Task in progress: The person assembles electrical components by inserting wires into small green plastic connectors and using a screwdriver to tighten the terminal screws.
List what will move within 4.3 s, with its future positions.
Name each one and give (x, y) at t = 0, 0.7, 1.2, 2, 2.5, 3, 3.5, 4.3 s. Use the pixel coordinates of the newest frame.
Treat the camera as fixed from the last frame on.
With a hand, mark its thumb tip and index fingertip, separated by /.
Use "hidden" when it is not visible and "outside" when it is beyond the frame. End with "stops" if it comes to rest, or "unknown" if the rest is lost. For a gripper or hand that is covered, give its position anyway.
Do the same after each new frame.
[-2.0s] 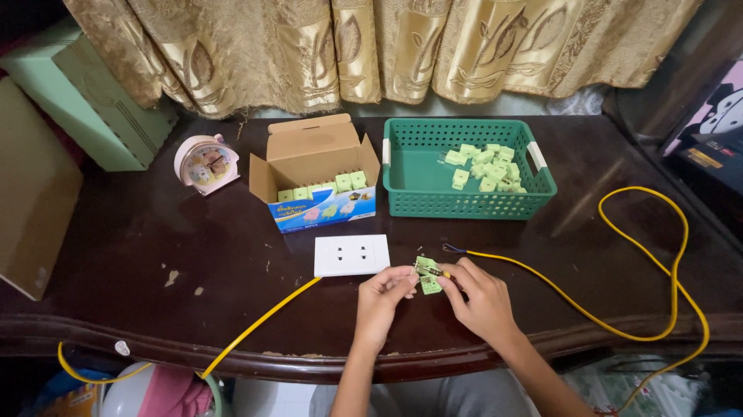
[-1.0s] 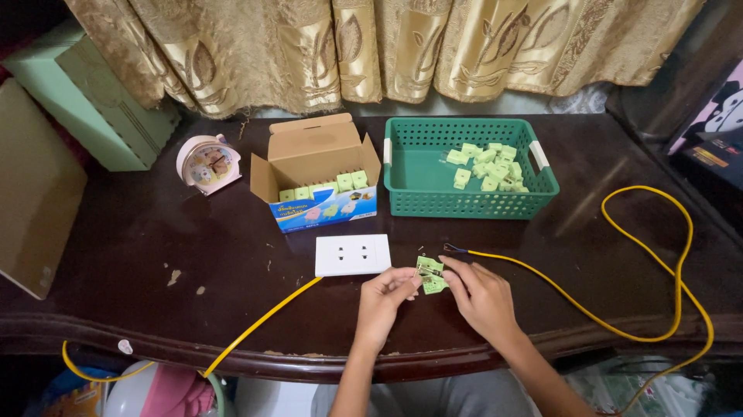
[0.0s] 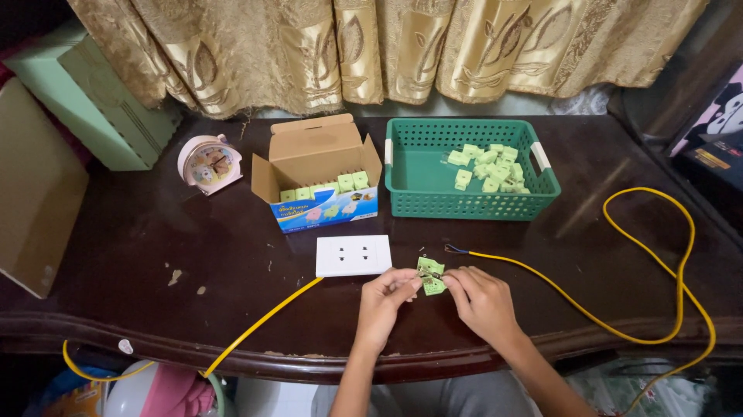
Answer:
red and yellow screwdriver: (443, 278) (460, 283) (476, 267) (473, 268) (489, 278) stops
green plug cover half: (430, 266) (430, 266) (430, 266) (430, 266) (429, 268) (432, 284) (423, 288) hidden
left hand: (419, 283)/(421, 276) (413, 275)/(418, 275) (415, 293)/(425, 292) (412, 295)/(429, 285) (426, 296)/(423, 294) (421, 297)/(418, 269) (402, 280)/(405, 271) (414, 279)/(411, 265)
right hand: (448, 278)/(448, 279) (452, 275)/(453, 276) (464, 264)/(474, 262) (461, 269)/(473, 265) (428, 274)/(436, 263) (435, 299)/(441, 292) (428, 302)/(423, 294) (435, 287)/(435, 269)

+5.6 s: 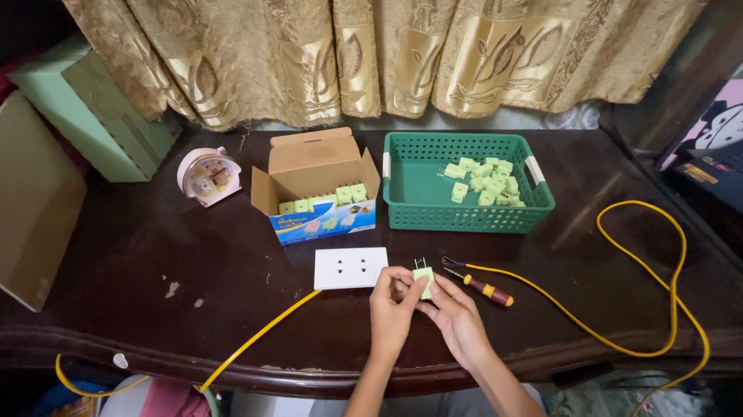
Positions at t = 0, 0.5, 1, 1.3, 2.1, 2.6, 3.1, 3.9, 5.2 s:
red and yellow screwdriver: (484, 288) (484, 288) (484, 288) (484, 288) (484, 288) (484, 288) (472, 270) (441, 290) (446, 289)
green two-pin plug: (424, 281) (422, 282) (433, 270) (413, 264) (397, 267) (403, 270) (405, 274) (409, 271) (418, 272)
small screw: hidden hidden hidden hidden (422, 260) (406, 268) (406, 274) hidden hidden
left hand: (423, 280)/(413, 280) (419, 281)/(415, 277) (436, 289)/(434, 269) (414, 278)/(413, 264) (393, 275)/(395, 266) (398, 274)/(406, 267) (400, 280)/(408, 272) (404, 278)/(410, 274) (414, 281)/(417, 275)
right hand: (432, 286)/(420, 275) (430, 290)/(420, 275) (445, 280)/(434, 267) (415, 297)/(416, 266) (421, 260)/(424, 263) (411, 267)/(412, 268) (450, 270)/(457, 263) (427, 298)/(443, 291) (430, 305)/(442, 280)

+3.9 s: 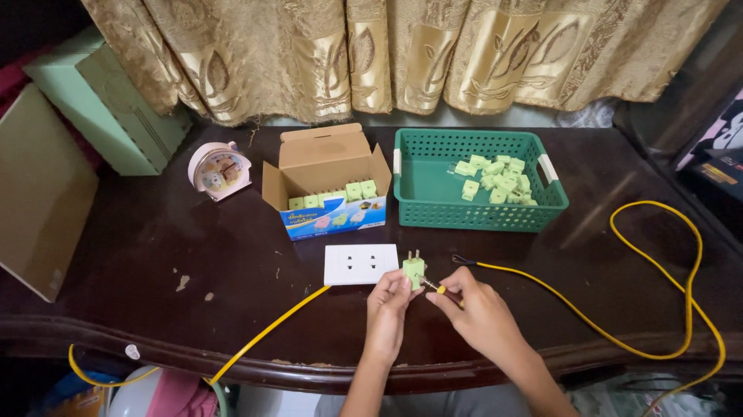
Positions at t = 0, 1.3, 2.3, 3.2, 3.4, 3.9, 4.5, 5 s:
right hand: (432, 300)/(448, 292) (435, 307)/(448, 282) (433, 293)/(454, 297) (441, 280)/(444, 289) (443, 276)/(454, 298) (434, 290)/(451, 297) (433, 298)/(452, 287) (439, 274)/(455, 311)

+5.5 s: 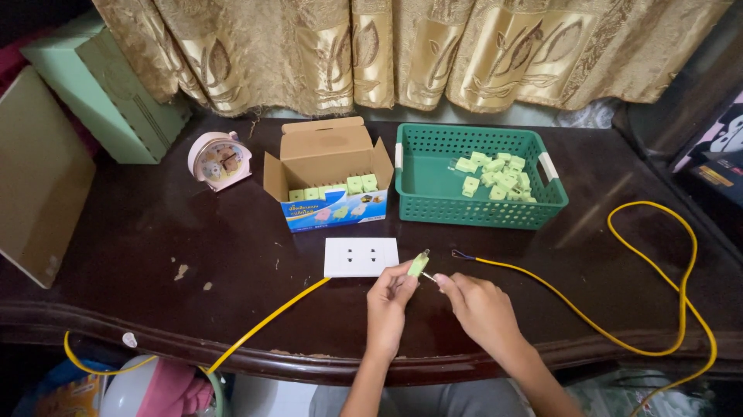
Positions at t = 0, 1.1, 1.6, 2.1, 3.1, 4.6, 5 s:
red and yellow screwdriver: (439, 283) (437, 291) (432, 290) (439, 300) (465, 300) (467, 301) (471, 305)
green two-pin plug: (418, 265) (417, 265) (416, 267) (422, 269) (338, 187) (343, 202) (343, 202)
left hand: (415, 277)/(417, 265) (412, 275)/(416, 263) (411, 277)/(416, 267) (415, 277)/(420, 267) (340, 183)/(317, 157) (324, 154)/(324, 165) (457, 177)/(475, 173)
right hand: (440, 283)/(455, 302) (423, 292)/(442, 296) (435, 281)/(430, 309) (441, 294)/(445, 304) (460, 278)/(449, 293) (461, 280)/(450, 296) (467, 286)/(456, 298)

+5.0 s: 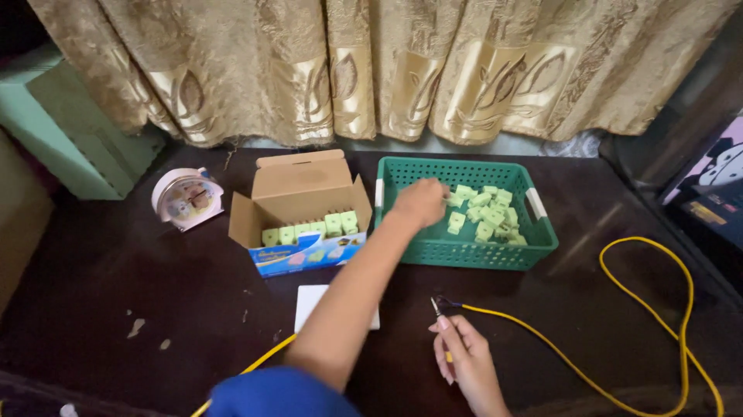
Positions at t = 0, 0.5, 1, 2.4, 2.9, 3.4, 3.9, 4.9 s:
red and yellow screwdriver: (446, 342) (443, 324) (440, 327) (469, 326) (449, 328) (419, 341) (430, 343) (433, 338)
green two-pin plug: (454, 199) (454, 199) (463, 203) (413, 358) (414, 363) stops
left hand: (431, 204)/(450, 199) (453, 210)/(455, 196) (445, 212)/(456, 202) (414, 362)/(417, 338) (422, 368)/(416, 344) (420, 373)/(420, 351) (422, 373)/(415, 347) (419, 371)/(418, 345)
right hand: (441, 321)/(431, 334) (443, 321)/(443, 346) (439, 328)/(436, 349) (481, 315)/(486, 309) (456, 314)/(461, 310) (422, 332)/(404, 300) (437, 337)/(430, 331) (447, 329)/(426, 317)

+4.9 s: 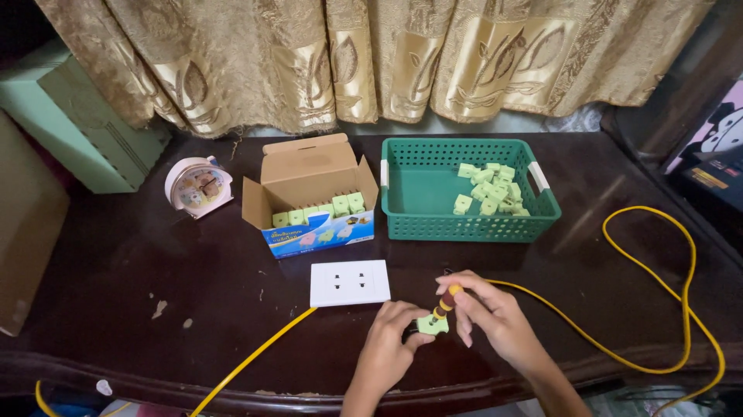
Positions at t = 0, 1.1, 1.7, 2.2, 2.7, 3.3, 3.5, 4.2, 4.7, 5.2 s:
red and yellow screwdriver: (446, 303) (438, 302) (436, 300) (440, 297) (441, 297) (436, 292) (440, 288) (437, 289) (440, 286) (442, 284)
right hand: (459, 294)/(438, 284) (446, 287)/(443, 294) (446, 283)/(433, 277) (436, 287)/(448, 286) (436, 284)/(452, 283) (444, 273)/(430, 270) (459, 262)/(433, 253) (446, 270)/(427, 267) (456, 263)/(427, 259) (461, 260)/(433, 250)

